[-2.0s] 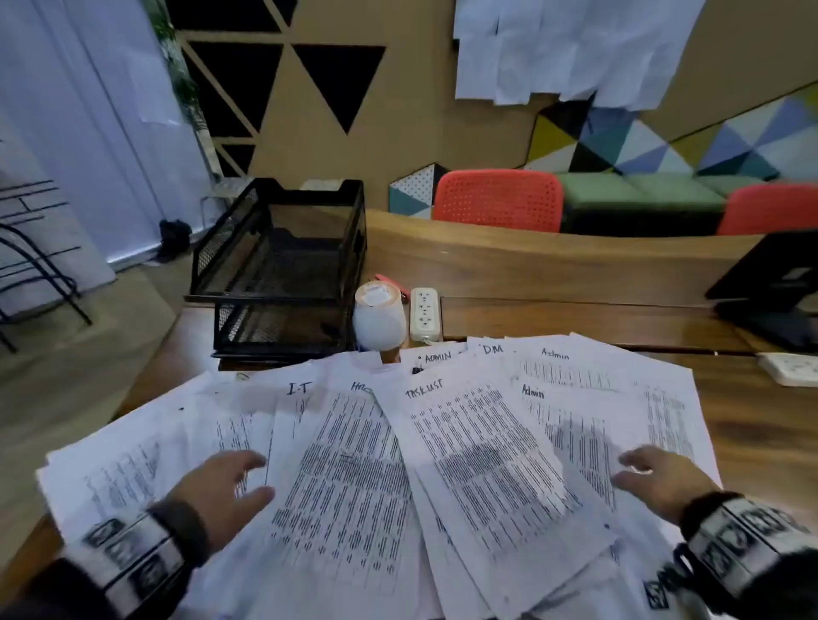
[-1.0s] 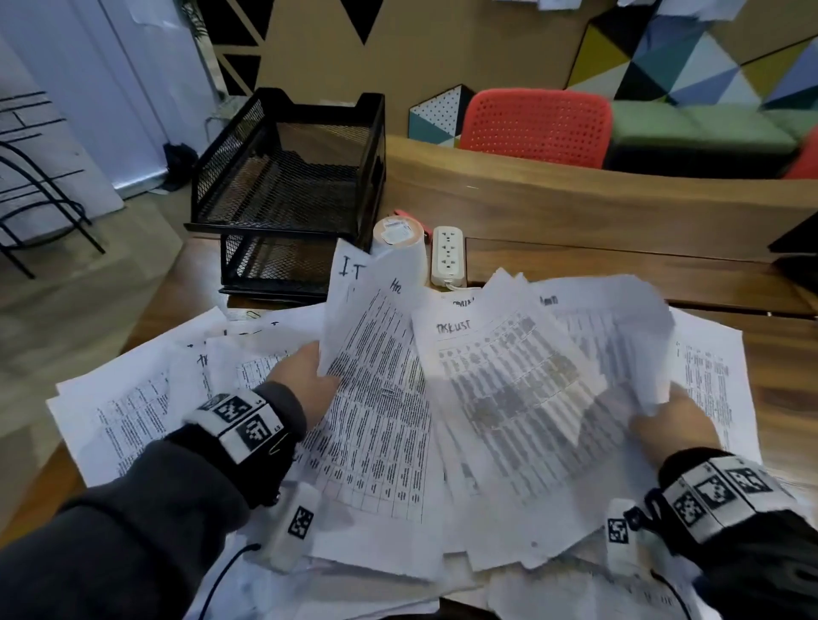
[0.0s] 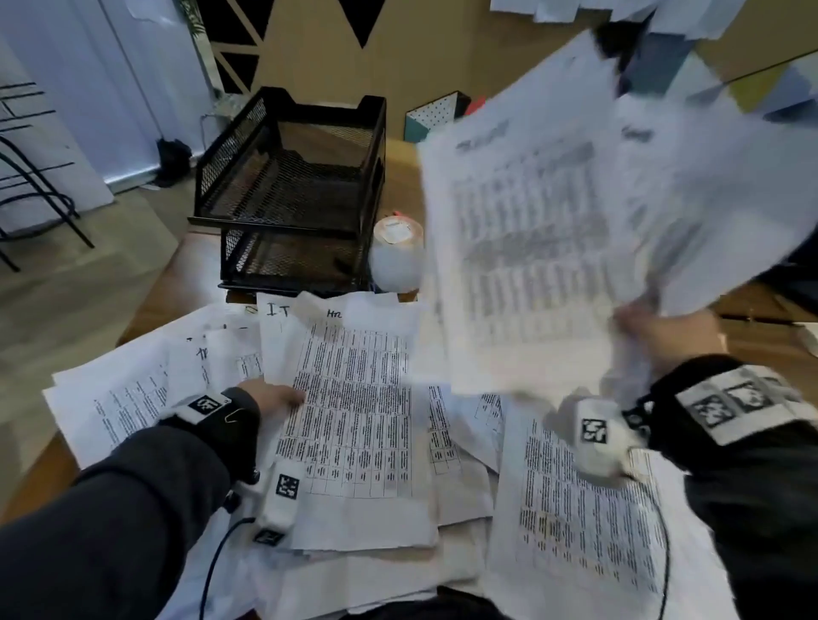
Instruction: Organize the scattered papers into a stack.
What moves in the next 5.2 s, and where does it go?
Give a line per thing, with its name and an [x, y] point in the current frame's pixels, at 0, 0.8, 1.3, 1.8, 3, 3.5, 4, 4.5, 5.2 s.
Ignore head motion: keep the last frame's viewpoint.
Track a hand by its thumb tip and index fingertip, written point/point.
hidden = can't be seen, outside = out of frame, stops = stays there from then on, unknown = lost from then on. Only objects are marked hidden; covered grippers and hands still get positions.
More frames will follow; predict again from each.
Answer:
stack of printed papers: [358, 415] [379, 404] [376, 399] [379, 405] [438, 405] [437, 424] [447, 373] [444, 427] [470, 392]
left hand: [295, 394]/[274, 393] [343, 419]/[296, 417] [338, 422]/[293, 417] [326, 430]/[291, 419] [365, 418]/[341, 391] [372, 443]/[343, 410] [364, 409]/[365, 400] [380, 427]/[368, 427] [356, 404]/[365, 385]
right hand: [615, 312]/[632, 311] [612, 477]/[653, 486] [626, 416]/[638, 419] [728, 285]/[754, 275] [519, 399]/[517, 390] [497, 419]/[500, 408] [518, 355]/[563, 368] [477, 440]/[499, 449] [529, 388]/[541, 391]

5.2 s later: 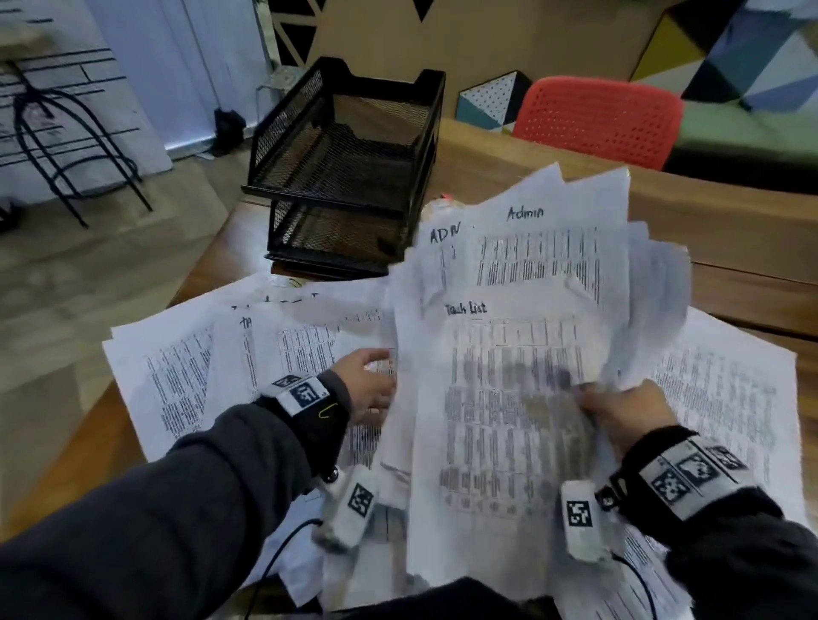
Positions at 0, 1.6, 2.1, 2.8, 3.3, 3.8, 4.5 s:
stack of printed papers: [511, 390] [533, 399] [557, 394] [464, 392] [490, 397] [494, 390] [498, 391]
left hand: [391, 388]/[401, 370] [312, 307]/[312, 282] [267, 136]/[216, 99] [393, 373]/[358, 358] [383, 332]/[358, 329] [383, 393]/[369, 386] [385, 372]/[337, 340]
right hand: [573, 392]/[586, 397] [584, 416]/[603, 424] [620, 396]/[637, 410] [545, 441]/[553, 453] [567, 457]/[582, 473] [561, 455]/[574, 473] [562, 459]/[572, 475]

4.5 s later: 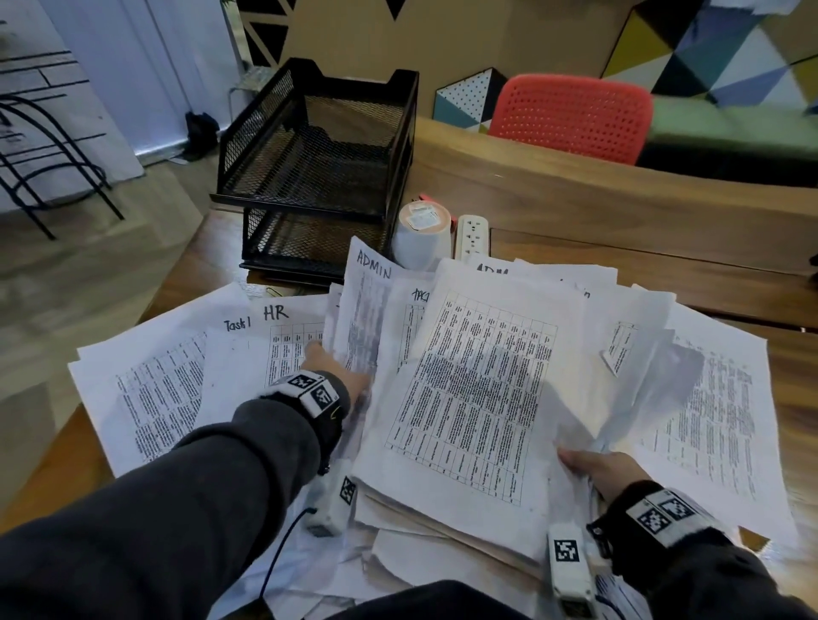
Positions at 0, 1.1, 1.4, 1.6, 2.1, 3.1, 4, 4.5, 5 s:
stack of printed papers: [483, 394] [428, 366] [411, 391] [410, 392] [383, 395] [393, 400] [360, 255] [374, 309] [419, 321]
left hand: [368, 380]/[318, 349] [314, 336]/[339, 351] [379, 407]/[319, 377] [355, 431]/[311, 399] [341, 424]/[281, 414] [341, 418]/[290, 409] [283, 317]/[285, 302] [295, 332]/[288, 322] [328, 368]/[325, 362]
right hand: [548, 459]/[560, 473] [508, 384]/[501, 392] [483, 395]/[504, 414] [485, 398]/[506, 411] [570, 460]/[617, 440] [540, 421]/[547, 422] [678, 334]/[678, 331] [733, 341]/[722, 306] [588, 331]/[555, 351]

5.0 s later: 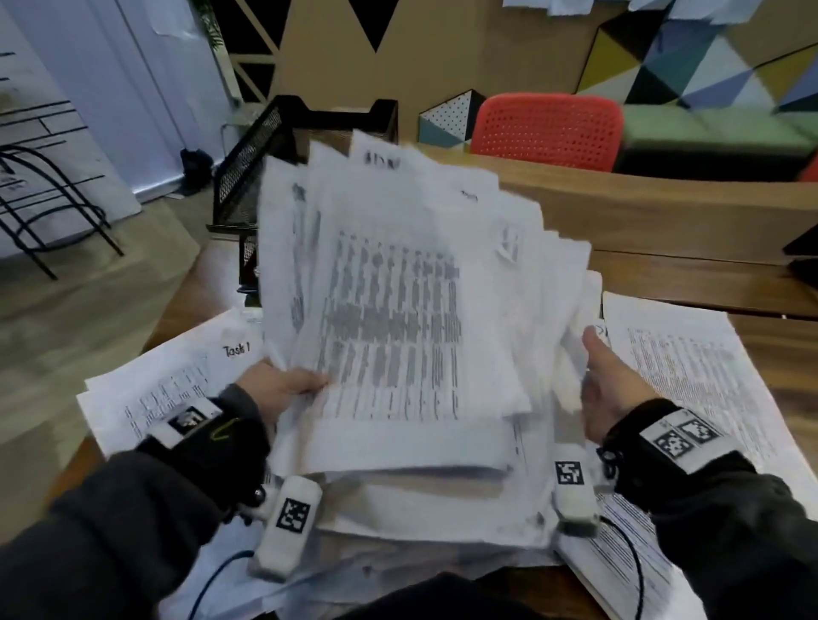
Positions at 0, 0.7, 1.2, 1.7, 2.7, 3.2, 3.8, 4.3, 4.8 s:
stack of printed papers: [409, 330] [461, 347] [503, 241] [461, 299] [476, 308] [499, 267] [481, 330] [501, 276] [491, 322]
left hand: [325, 380]/[322, 375] [385, 390]/[390, 398] [390, 328]/[396, 341] [383, 320]/[377, 321] [376, 284]/[378, 275] [395, 285]/[404, 240] [408, 321]/[404, 283] [424, 290]/[409, 243] [418, 184]/[419, 159]
right hand: [568, 328]/[541, 351] [562, 378]/[560, 375] [533, 306]/[562, 301] [528, 308]/[549, 301] [545, 299]/[563, 286] [607, 275]/[609, 241] [561, 316]/[582, 293] [591, 275]/[616, 228] [566, 324]/[570, 267]

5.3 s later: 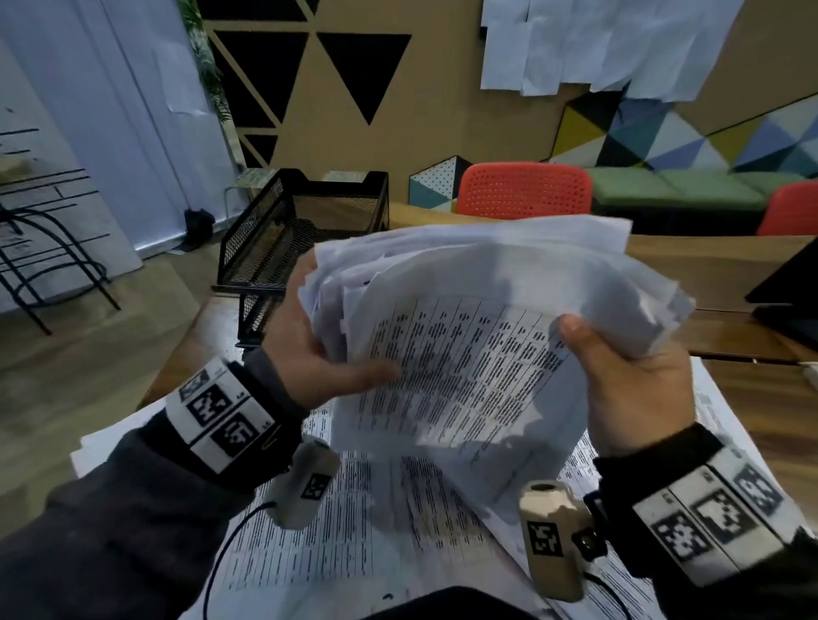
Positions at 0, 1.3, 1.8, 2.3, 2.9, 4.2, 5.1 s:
stack of printed papers: [473, 352] [462, 369] [509, 342] [488, 313] [438, 403] [445, 394] [435, 374]
left hand: [406, 362]/[378, 261] [418, 324]/[404, 291] [446, 343]/[410, 338] [377, 332]/[354, 315] [349, 372]/[326, 341] [327, 339]/[334, 342] [349, 359]/[336, 350]
right hand: [555, 327]/[564, 319] [537, 303]/[595, 242] [571, 279]/[577, 264] [629, 326]/[626, 321] [581, 370]/[593, 374] [586, 337]/[589, 340] [528, 401]/[535, 353]

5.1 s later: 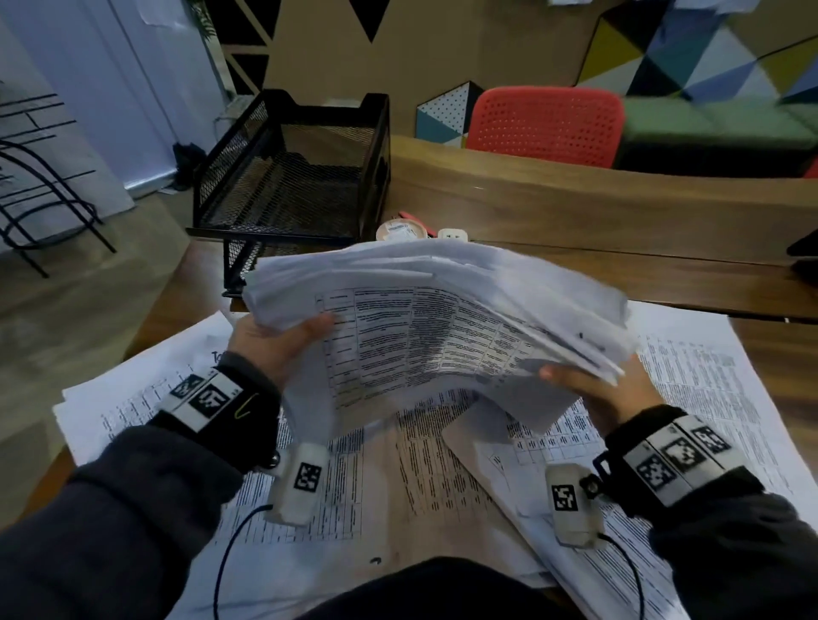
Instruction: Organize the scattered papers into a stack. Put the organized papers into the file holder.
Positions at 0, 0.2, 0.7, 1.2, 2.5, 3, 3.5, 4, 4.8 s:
stack of printed papers: [435, 335] [448, 326] [444, 358] [475, 307] [434, 294] [468, 344] [430, 314] [272, 389] [282, 287]
left hand: [337, 316]/[323, 305] [337, 333]/[316, 290] [335, 359]/[321, 337] [452, 263]/[436, 263] [324, 228]/[277, 182] [393, 310]/[385, 302] [375, 385]/[354, 357] [211, 438]/[218, 426] [207, 333]/[216, 309]
right hand: [539, 368]/[550, 312] [559, 342]/[577, 308] [533, 360]/[548, 335] [518, 265]/[528, 283] [515, 263]/[527, 250] [506, 361]/[522, 358] [484, 317]/[491, 304] [348, 431]/[347, 432] [345, 319]/[347, 327]

